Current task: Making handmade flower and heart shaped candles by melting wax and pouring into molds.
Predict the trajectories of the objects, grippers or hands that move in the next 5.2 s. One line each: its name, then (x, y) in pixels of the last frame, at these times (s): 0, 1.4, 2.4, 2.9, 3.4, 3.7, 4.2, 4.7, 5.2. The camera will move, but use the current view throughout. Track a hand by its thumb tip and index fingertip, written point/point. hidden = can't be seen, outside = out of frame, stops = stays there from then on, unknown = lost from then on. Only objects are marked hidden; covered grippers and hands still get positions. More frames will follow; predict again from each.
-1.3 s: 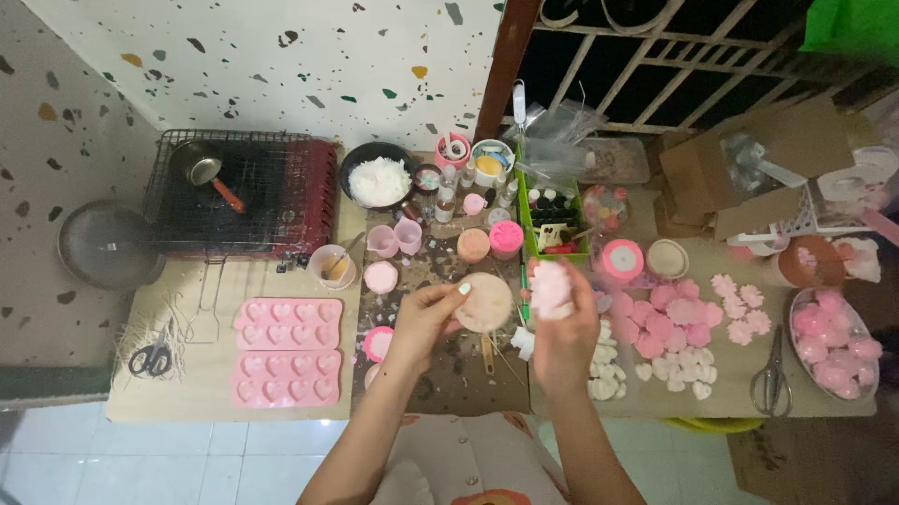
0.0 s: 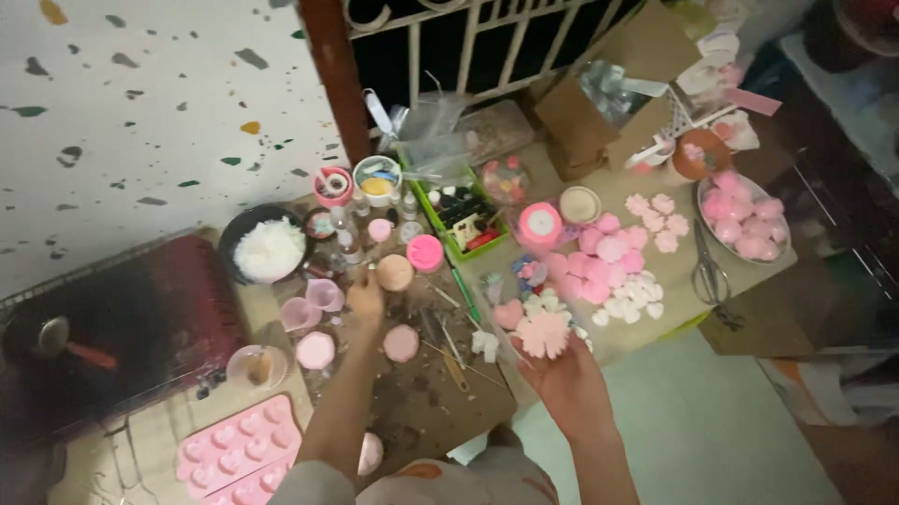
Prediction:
pale pink flower candle: (544, 331) (644, 227) hidden hidden hidden hidden hidden hidden hidden
beige round silicone mold: (368, 452) (368, 452) (353, 446) (388, 377) (464, 375) (487, 369) (504, 370) (483, 361) (492, 380)
pale pink flower candle: (368, 452) (368, 452) (354, 445) (389, 379) (464, 378) (487, 370) (504, 371) (484, 364) (493, 382)
right hand: (573, 334)/(545, 325) (649, 227)/(650, 221) (398, 398)/(398, 392) (417, 388)/(408, 375) (484, 370)/(489, 371) (512, 362)/(514, 368) (530, 367)/(517, 361) (513, 371)/(499, 360) (521, 364)/(495, 356)

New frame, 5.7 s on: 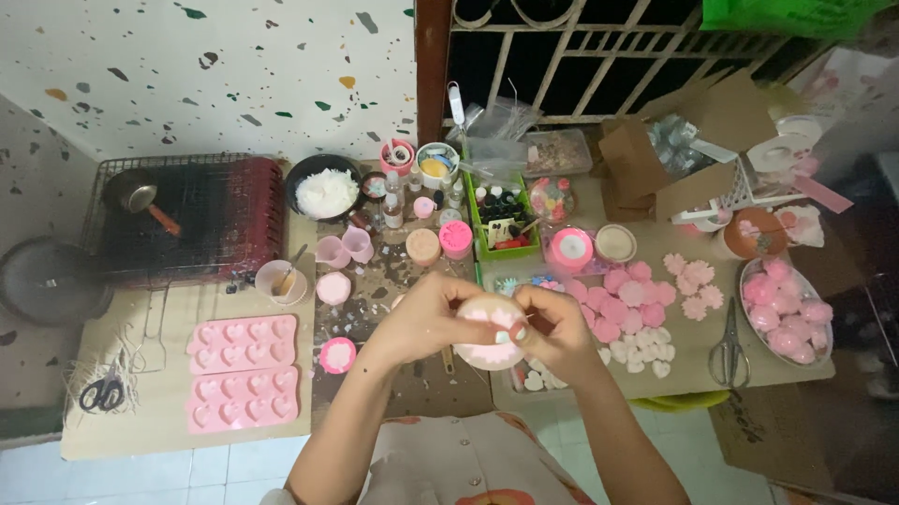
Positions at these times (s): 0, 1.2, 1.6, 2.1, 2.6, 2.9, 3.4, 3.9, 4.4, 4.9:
beige round silicone mold: (490, 331) (485, 284) (482, 300) (475, 301) (477, 311) (481, 313) (472, 297) (471, 299) (467, 294) (463, 294)
pale pink flower candle: (490, 334) (485, 286) (482, 302) (475, 304) (477, 311) (481, 313) (472, 298) (471, 302) (467, 298) (463, 299)
left hand: (492, 335)/(499, 319) (488, 295)/(488, 270) (488, 310)/(491, 286) (481, 308)/(487, 287) (485, 319)/(487, 297) (484, 318)/(491, 297) (481, 304)/(479, 286) (477, 301)/(482, 287) (468, 289)/(477, 280) (462, 287)/(474, 283)
right hand: (514, 325)/(519, 324) (535, 291)/(512, 285) (511, 291)/(509, 300) (517, 285)/(497, 286) (501, 305)/(494, 306) (522, 300)/(505, 293) (497, 303)/(498, 305) (511, 295)/(495, 296) (494, 315)/(488, 310) (487, 321)/(483, 308)

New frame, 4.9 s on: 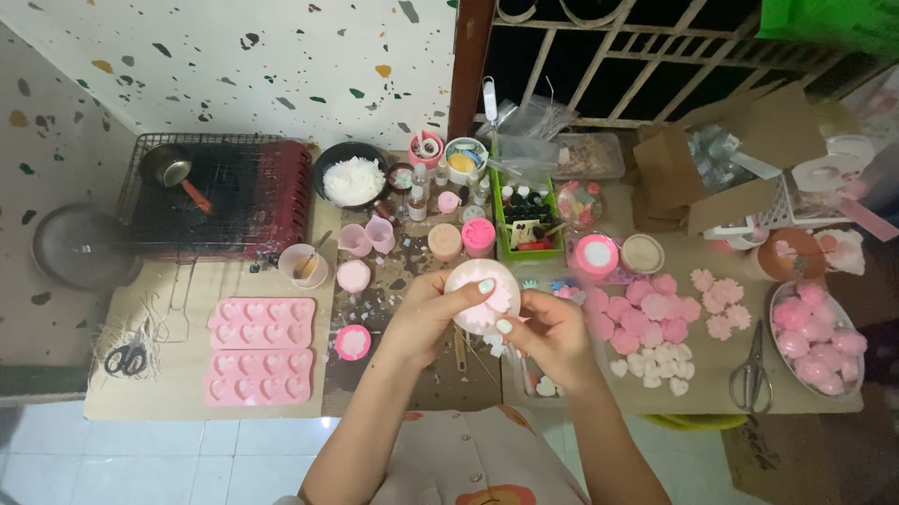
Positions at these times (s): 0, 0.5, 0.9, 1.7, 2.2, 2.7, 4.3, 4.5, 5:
beige round silicone mold: (482, 295) (491, 288) (497, 292) (492, 295) (494, 280) (489, 285) hidden (415, 346) (463, 318)
pale pink flower candle: (482, 299) (492, 293) (498, 298) (498, 300) (503, 289) (505, 302) (741, 331) (739, 327) hidden
right hand: (504, 323)/(500, 310) (508, 317)/(502, 305) (528, 295)/(522, 274) (529, 288)/(522, 275) (484, 311)/(566, 269) (481, 321)/(562, 265) (751, 332)/(751, 332) (746, 327)/(749, 327) (720, 321)/(719, 322)

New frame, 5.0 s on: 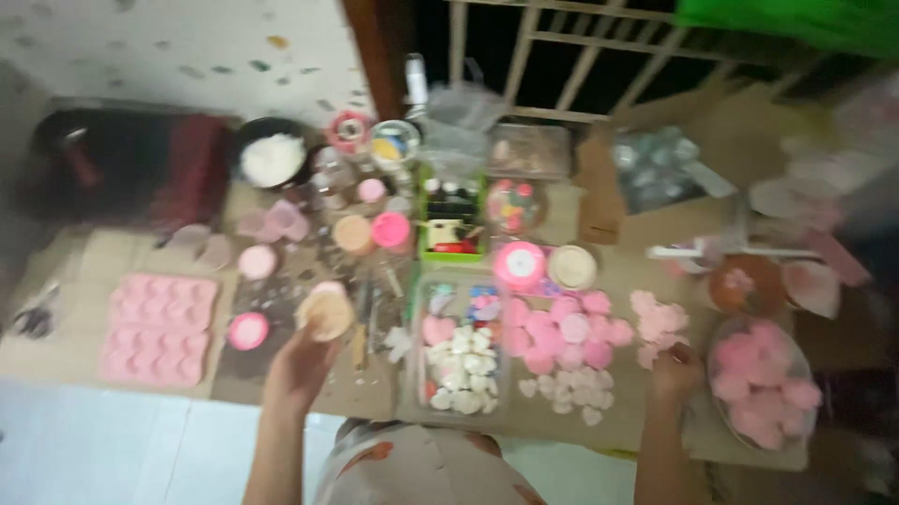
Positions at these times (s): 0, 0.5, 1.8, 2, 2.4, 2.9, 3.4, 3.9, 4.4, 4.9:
beige round silicone mold: (324, 311) (325, 313) (352, 209) stops
hot pink round mold with white wax: (249, 331) (249, 331) (249, 331) (249, 323) (232, 311) (205, 304) (187, 283) (216, 281) (233, 276) (257, 274)
left hand: (301, 329)/(313, 317) (342, 320)/(345, 317) (231, 357)/(231, 363) (235, 364)/(236, 370) (229, 313)/(251, 312) (199, 312)/(222, 291) (193, 286)/(210, 270) (219, 287)/(231, 274) (234, 281)/(244, 267) (261, 279)/(260, 274)
right hand: (654, 339)/(653, 340) (371, 323)/(375, 318) (298, 316)/(307, 301) (252, 350)/(265, 300) (219, 324)/(247, 299) (255, 300)/(265, 294) (235, 317)/(236, 297) (257, 315)/(256, 296) (266, 305)/(270, 289) (283, 303)/(288, 282)

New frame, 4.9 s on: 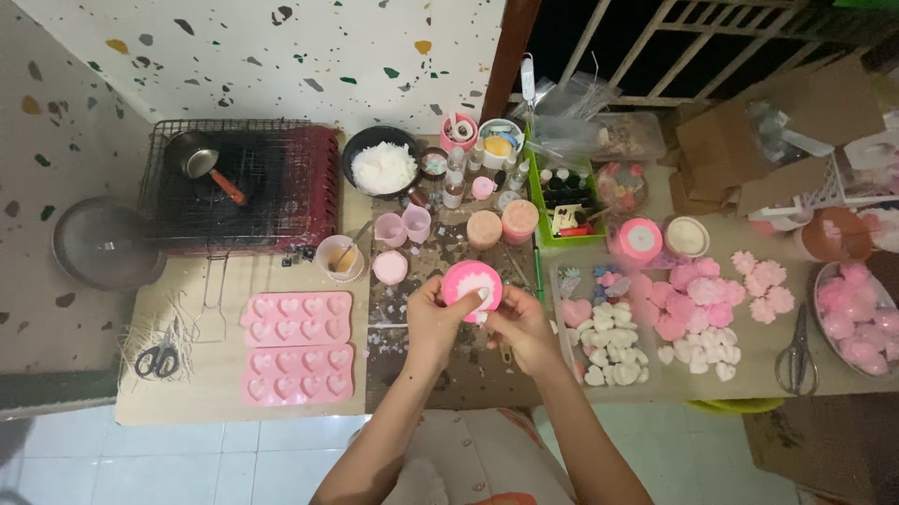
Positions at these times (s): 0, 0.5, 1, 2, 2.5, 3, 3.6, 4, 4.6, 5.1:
hot pink round mold with white wax: (472, 290) (467, 304) (462, 326) (327, 416) (329, 445) (330, 463) (345, 496) (360, 502) outside (397, 472)
metal stirring spoon: (353, 244) (353, 244) (353, 244) (333, 241) (335, 255) (341, 263) (341, 269) (344, 269) (348, 271) (371, 287)
left hand: (478, 295)/(469, 291) (471, 316)/(468, 297) (460, 332)/(463, 322) (326, 416)/(333, 411) (328, 445)/(334, 437) (329, 464)/(336, 454) (342, 496)/(349, 484) (360, 503)/(363, 493) outside (395, 475)/(395, 468)
right hand: (486, 316)/(482, 296) (520, 306)/(514, 297) (475, 309)/(480, 315) (350, 244)/(344, 240) (347, 247)/(346, 243) (350, 255)/(347, 251) (352, 258)/(346, 252) (347, 262)/(346, 256) (354, 267)/(351, 261) (406, 287)/(387, 284)

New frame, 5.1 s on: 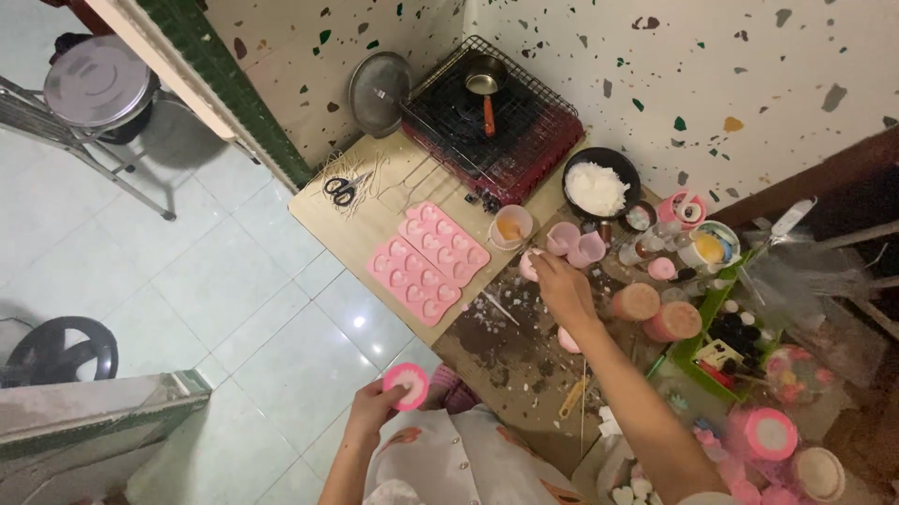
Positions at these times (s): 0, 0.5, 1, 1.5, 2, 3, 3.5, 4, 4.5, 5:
hot pink round mold with white wax: (406, 386) (453, 367) (494, 338) stops
translucent pouring cup: (510, 227) (510, 227) (510, 227) (510, 227) (513, 230) (500, 209) (442, 185) (430, 233) (460, 193) (449, 213)
metal stirring spoon: (527, 245) (593, 325) (548, 340) (540, 339) (540, 339) (540, 339) (540, 339) (540, 339) hidden hidden
left hand: (402, 386)/(403, 383) (451, 368)/(443, 360) (490, 341)/(486, 325) (410, 318)/(407, 311) unknown
right hand: (543, 271)/(531, 256) (617, 312)/(606, 310) (540, 391)/(546, 367) (538, 219)/(523, 198) (534, 225)/(522, 217) (533, 225)/(542, 216) unknown

